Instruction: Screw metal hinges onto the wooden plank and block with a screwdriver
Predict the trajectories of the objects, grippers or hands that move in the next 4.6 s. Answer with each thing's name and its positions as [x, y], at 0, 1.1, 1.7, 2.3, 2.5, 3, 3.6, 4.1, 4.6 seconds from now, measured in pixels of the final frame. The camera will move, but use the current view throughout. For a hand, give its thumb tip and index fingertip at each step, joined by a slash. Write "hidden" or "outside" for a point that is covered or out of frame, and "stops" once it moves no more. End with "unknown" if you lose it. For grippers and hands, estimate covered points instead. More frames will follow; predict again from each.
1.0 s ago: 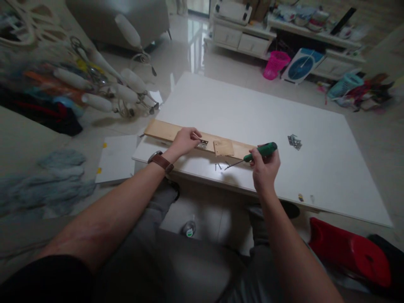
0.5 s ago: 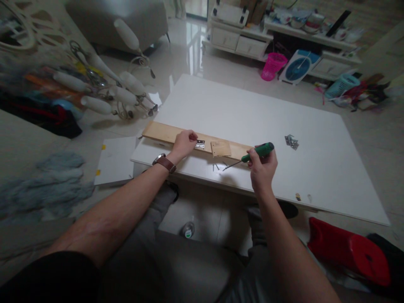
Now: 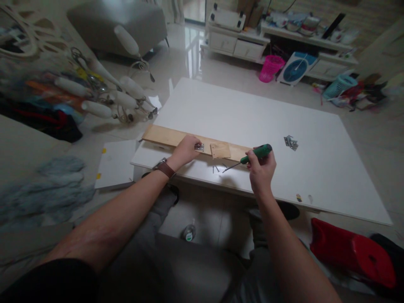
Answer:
green-handled screwdriver: [251, 157] [250, 158] [250, 157] [246, 158] [245, 158] [245, 158] [246, 158] [249, 157] [258, 148]
dark metal screw: hidden hidden hidden hidden hidden hidden hidden [223, 170] [218, 155]
right hand: [249, 150]/[254, 151] [248, 150]/[253, 152] [247, 150]/[253, 152] [241, 151]/[249, 155] [240, 152]/[248, 155] [240, 152]/[247, 155] [242, 152]/[248, 154] [248, 151]/[254, 151] [253, 147]/[269, 142]

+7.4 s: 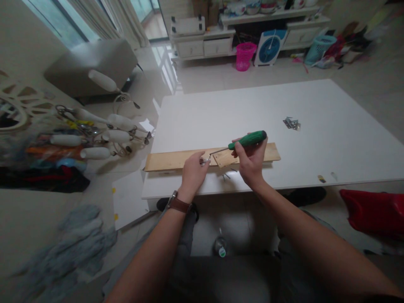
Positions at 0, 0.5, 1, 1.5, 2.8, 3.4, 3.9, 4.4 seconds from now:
green-handled screwdriver: [240, 143] [238, 145] [238, 145] [235, 146] [239, 144] [231, 145] [228, 145] [216, 143]
dark metal screw: [210, 157] [203, 161] [206, 162] [207, 163] [208, 162] [208, 164] [209, 165] hidden
left hand: [208, 161]/[205, 153] [208, 160]/[210, 158] [209, 163]/[209, 164] [210, 164]/[210, 167] [202, 168]/[207, 167] stops
right hand: [235, 143]/[248, 139] [237, 141]/[249, 139] [234, 142]/[246, 140] [230, 146]/[241, 137] [233, 142]/[243, 136] [224, 147]/[232, 135] [218, 148]/[226, 137] [210, 150]/[211, 131]

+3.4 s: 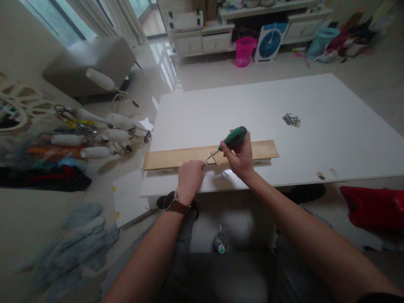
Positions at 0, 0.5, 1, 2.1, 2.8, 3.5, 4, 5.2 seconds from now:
green-handled screwdriver: [228, 142] [225, 143] [212, 141] [207, 141] stops
right hand: [220, 145]/[229, 132] [215, 146]/[223, 135] [207, 147]/[207, 129] [204, 148]/[207, 140] [202, 149]/[209, 145] [205, 150]/[207, 143] [205, 149]/[207, 144] [206, 149]/[204, 141]

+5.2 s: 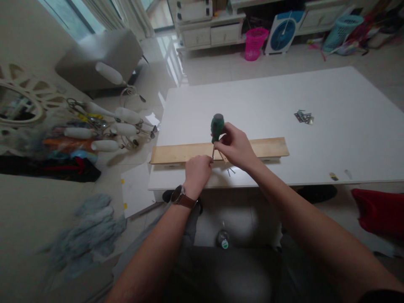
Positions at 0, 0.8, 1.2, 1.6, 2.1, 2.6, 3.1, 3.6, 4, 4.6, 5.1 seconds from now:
left hand: [206, 164]/[211, 162] [207, 163]/[211, 162] [206, 163]/[211, 162] [206, 164]/[211, 162] [207, 165]/[211, 162] [206, 158]/[210, 154] [214, 148]/[213, 144] stops
right hand: [215, 144]/[214, 136] [212, 145]/[218, 140] [214, 144]/[216, 137] [215, 144]/[215, 137] [212, 141]/[214, 131] [206, 140]/[218, 130] [207, 142]/[212, 125] [209, 141]/[211, 124] [211, 141]/[208, 122] [209, 146]/[211, 125] [206, 146]/[211, 131]

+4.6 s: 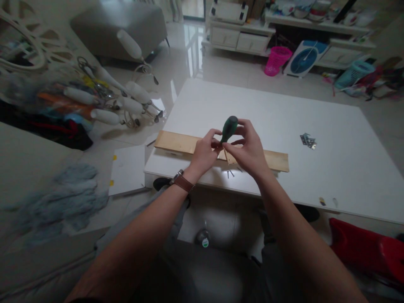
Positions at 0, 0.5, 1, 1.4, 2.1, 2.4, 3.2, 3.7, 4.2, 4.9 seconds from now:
right hand: [221, 143]/[229, 123] [219, 142]/[227, 130] [222, 142]/[226, 126] [217, 144]/[224, 132] [220, 147]/[221, 132] [218, 145]/[224, 136] [216, 145]/[225, 138] [216, 145]/[223, 134] [217, 145]/[224, 132] [214, 144]/[224, 137]

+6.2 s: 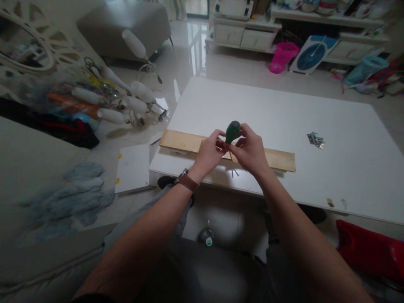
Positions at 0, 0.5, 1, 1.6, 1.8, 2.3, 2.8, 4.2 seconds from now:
green-handled screwdriver: [231, 136] [231, 136] [233, 135] [282, 145] [285, 158] [274, 167] [273, 164] [286, 162]
right hand: [220, 142]/[230, 134] [224, 145]/[228, 137] [230, 142]/[230, 134] [271, 145]/[283, 137] [275, 158]/[286, 153] [267, 169]/[272, 165] [266, 166]/[272, 161] [276, 159]/[286, 156]

